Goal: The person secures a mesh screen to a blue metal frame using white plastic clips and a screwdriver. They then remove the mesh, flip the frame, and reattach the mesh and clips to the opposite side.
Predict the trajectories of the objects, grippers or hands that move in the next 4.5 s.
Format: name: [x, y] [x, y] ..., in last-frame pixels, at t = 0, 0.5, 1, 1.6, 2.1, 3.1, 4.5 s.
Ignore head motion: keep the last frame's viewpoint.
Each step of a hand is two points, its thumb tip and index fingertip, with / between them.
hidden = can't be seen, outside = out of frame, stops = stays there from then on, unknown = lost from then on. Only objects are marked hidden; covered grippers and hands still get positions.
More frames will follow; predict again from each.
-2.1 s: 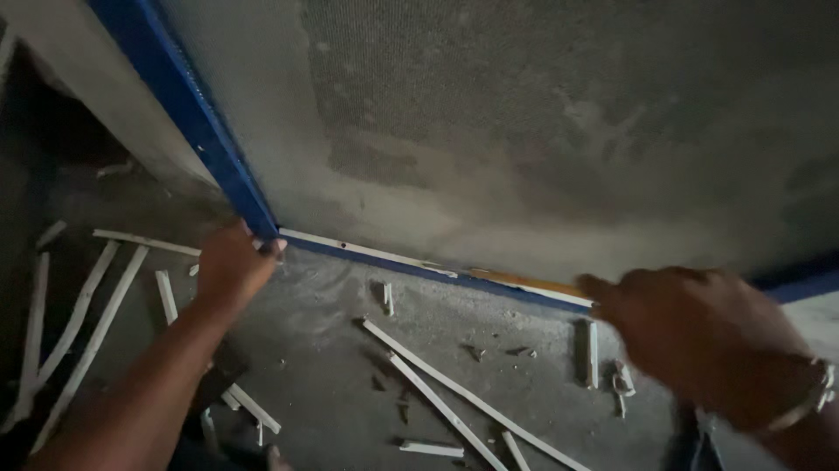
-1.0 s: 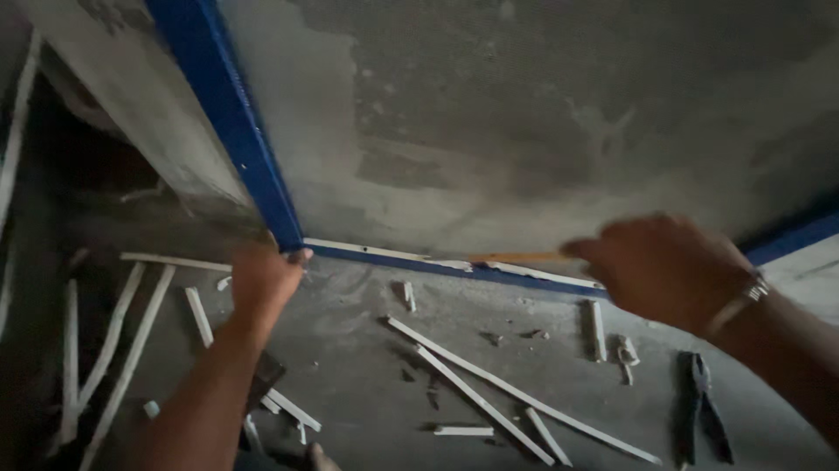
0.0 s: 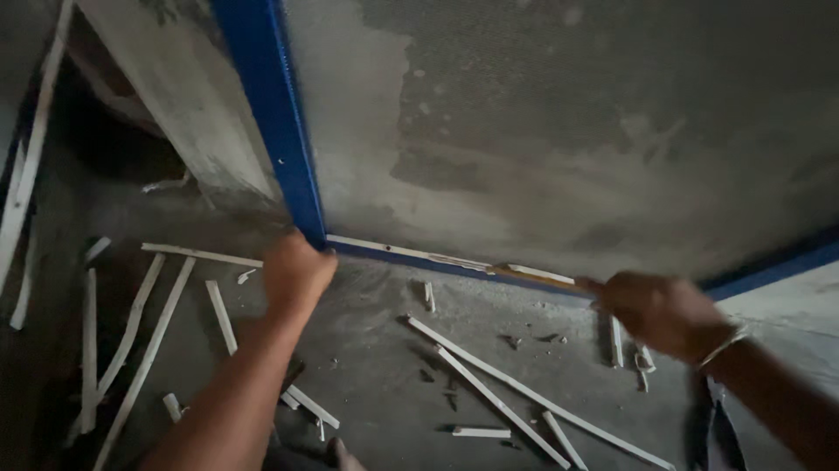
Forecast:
screwdriver with yellow shaft and green handle: [564, 284] [534, 256] [545, 273] [451, 244] [540, 286] [646, 306] [591, 298]
blue metal frame with mesh screen: [551, 137] [536, 127] [544, 120] [554, 120] [562, 127] [522, 160] [528, 139]
left hand: [331, 250]/[311, 243] [328, 241]/[312, 241] [331, 240]/[316, 230] [333, 248]/[316, 242] [350, 245]/[323, 243] [328, 252]/[309, 255] [319, 247]/[287, 242]
right hand: [597, 303]/[566, 277] [591, 283]/[569, 262] [581, 290]/[552, 263] [514, 271]/[521, 261] [588, 319]/[555, 281] [693, 334]/[677, 313] [615, 311]/[610, 300]

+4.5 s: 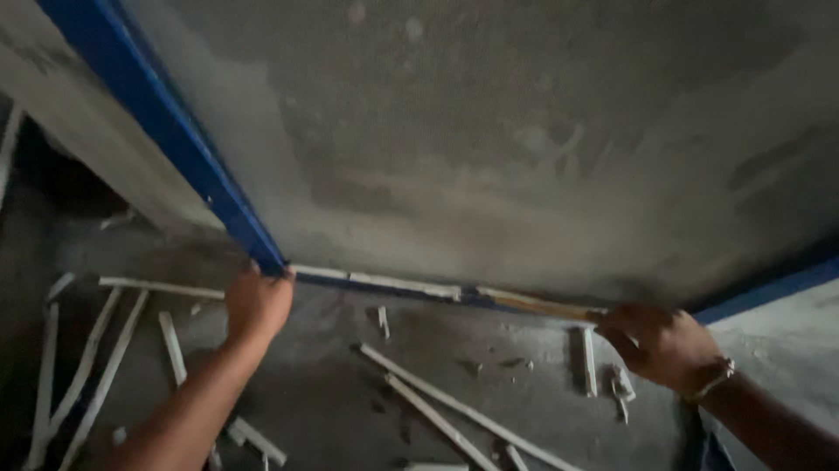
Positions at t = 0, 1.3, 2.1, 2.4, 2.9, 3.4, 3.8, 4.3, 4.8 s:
screwdriver with yellow shaft and green handle: [574, 313] [513, 305] [474, 288] [473, 291] [458, 296] [318, 264] [446, 284] [492, 308] [540, 333]
blue metal frame with mesh screen: [505, 144] [495, 151] [507, 140] [496, 138] [495, 139] [515, 126] [518, 136] [537, 119] [501, 144]
long white plastic clip strip: [375, 280] [375, 280] [381, 266] [392, 268] [387, 268] [319, 261] [405, 243] [326, 155] [346, 196]
left hand: [291, 266]/[261, 262] [299, 267]/[274, 262] [302, 266]/[291, 262] [309, 261]/[284, 255] [309, 263]/[287, 251] [317, 261]/[294, 253] [329, 260]/[310, 253] [326, 267]/[304, 242] [346, 235]/[317, 231]
right hand: [600, 327]/[595, 314] [536, 321]/[536, 309] [514, 314]/[523, 305] [504, 306]/[499, 289] [473, 306]/[474, 287] [360, 231]/[378, 230] [467, 295]/[474, 284] [237, 212]/[246, 197] [572, 351]/[560, 329]

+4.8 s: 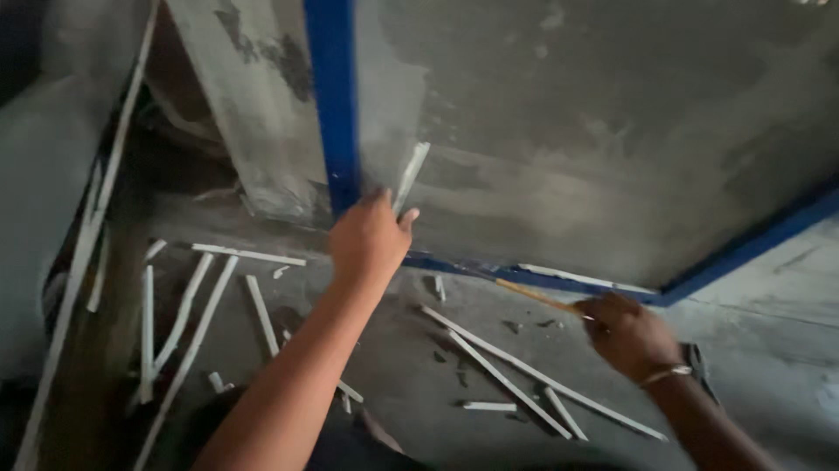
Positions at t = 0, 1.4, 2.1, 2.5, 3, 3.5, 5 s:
screwdriver with yellow shaft and green handle: [557, 305] [523, 300] [538, 335] [453, 285] [445, 298] [451, 292] [477, 283]
blue metal frame with mesh screen: [551, 137] [551, 137] [551, 137] [502, 161] [488, 169] [502, 167] [488, 163]
long white plastic clip strip: [406, 186] [251, 213] [191, 283] stops
white plastic clip strip: [577, 277] [577, 277] [577, 277] [577, 277] [577, 277] [566, 287] [560, 281]
left hand: [414, 214]/[386, 211] [283, 225]/[267, 222] [491, 367]/[487, 347] [434, 289]/[426, 280] [431, 303]/[415, 315] [440, 294]/[427, 312] [460, 283]/[455, 281]
right hand: [585, 317]/[574, 301] [550, 317]/[552, 324] [529, 323]/[501, 311] [676, 287]/[685, 292] [662, 291]/[668, 290] [654, 293]/[672, 297] [636, 288]/[657, 294]

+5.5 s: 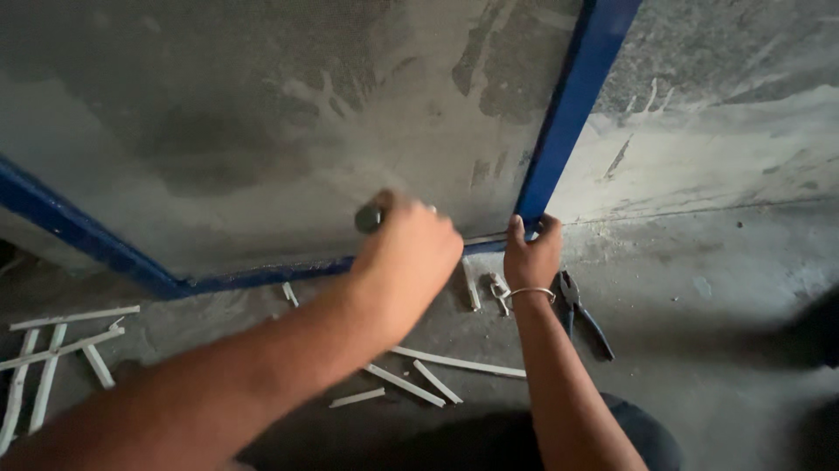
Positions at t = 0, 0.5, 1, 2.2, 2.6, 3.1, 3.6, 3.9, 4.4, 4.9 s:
screwdriver with yellow shaft and green handle: [372, 218] [330, 289] [333, 289] [342, 271] [346, 267] [353, 266] [353, 264] [357, 264] [353, 256] [370, 260]
blue metal frame with mesh screen: [308, 131] [312, 129] [312, 129] [317, 151] [318, 156] [318, 152] [317, 133] [316, 137] [306, 129] [316, 128]
white plastic clip strip: [423, 234] [438, 227] [381, 276] [388, 361] stops
left hand: [412, 250]/[408, 244] [312, 303]/[310, 282] [312, 303]/[308, 264] [319, 279]/[315, 270] [322, 271]/[320, 273] [338, 277]/[331, 267] [338, 273]/[325, 261] [339, 276]/[325, 267] [338, 268]/[327, 258] [353, 269]/[342, 267]
right hand: [514, 217]/[539, 215] [441, 237]/[454, 236] [386, 280]/[402, 261] [556, 204]/[549, 208] [558, 206]/[547, 213] [555, 212]/[542, 223] stops

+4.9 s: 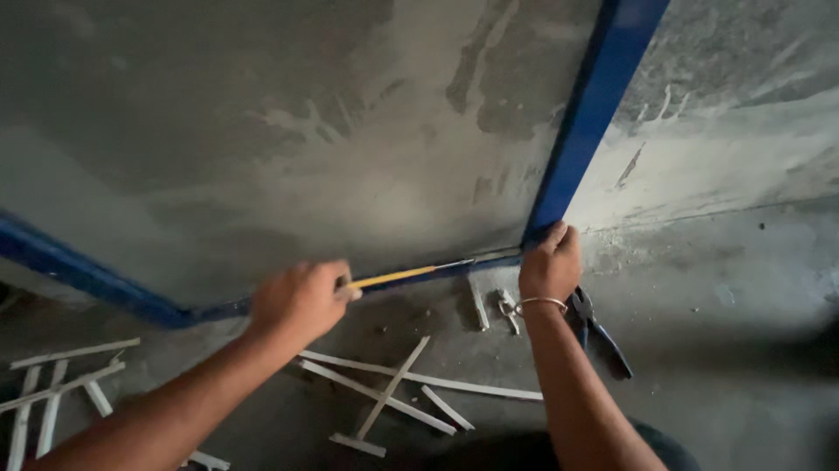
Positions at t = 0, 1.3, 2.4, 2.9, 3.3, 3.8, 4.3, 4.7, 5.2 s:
screwdriver with yellow shaft and green handle: [370, 281] [369, 287] [353, 276] [363, 280] [370, 292] [370, 255] [332, 293] [334, 297] [333, 281]
blue metal frame with mesh screen: [308, 144] [326, 161] [297, 161] [302, 158] [295, 151] [289, 159] [295, 167] [313, 176] [303, 170]
left hand: [353, 292]/[341, 290] [320, 298]/[317, 286] [311, 286]/[314, 272] [322, 285]/[323, 282] [332, 302]/[322, 305] [315, 260]/[299, 278] [280, 299]/[275, 307] [293, 296]/[289, 293] [289, 280]/[276, 283]
right hand: [560, 223]/[551, 235] [568, 229]/[557, 241] [543, 221]/[535, 233] [552, 225]/[542, 236] [548, 222]/[538, 234] [531, 216]/[542, 212] [537, 217]/[544, 213] [541, 223]/[547, 225] [541, 224]/[548, 225]

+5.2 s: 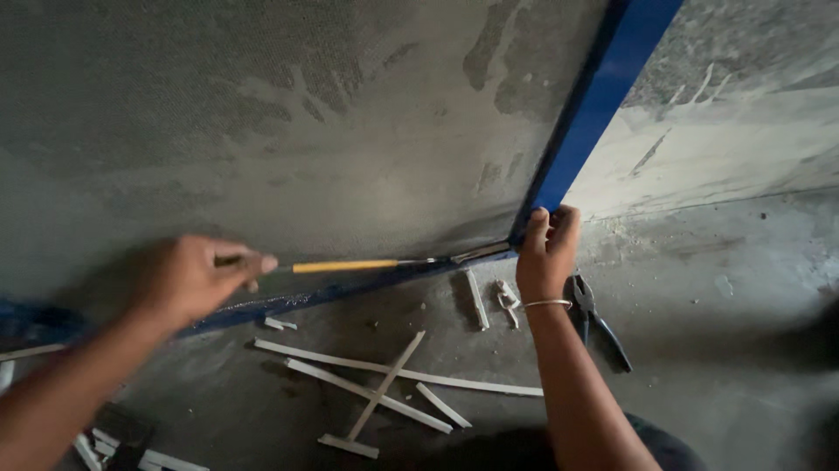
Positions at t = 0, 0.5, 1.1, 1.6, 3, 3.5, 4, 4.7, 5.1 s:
screwdriver with yellow shaft and green handle: [317, 267] [325, 287] [338, 257] [303, 284] [320, 337] [278, 295] [293, 295] [297, 275] [306, 313]
blue metal frame with mesh screen: [282, 144] [300, 150] [281, 145] [266, 149] [241, 158] [234, 163] [249, 168] [252, 173] [250, 175]
left hand: [268, 268]/[253, 270] [288, 302]/[268, 302] [306, 273]/[279, 260] [266, 310]/[218, 308] [286, 367]/[274, 378] [240, 318]/[215, 316] [250, 305]/[239, 322] [256, 298]/[228, 294] [268, 334]/[257, 351]
right hand: [540, 209]/[547, 210] [542, 209]/[548, 211] [536, 209]/[541, 211] [508, 213]/[520, 212] [506, 204]/[515, 203] [506, 200]/[512, 195] [511, 205]/[518, 201] [505, 212]/[512, 210] [503, 212]/[510, 212]

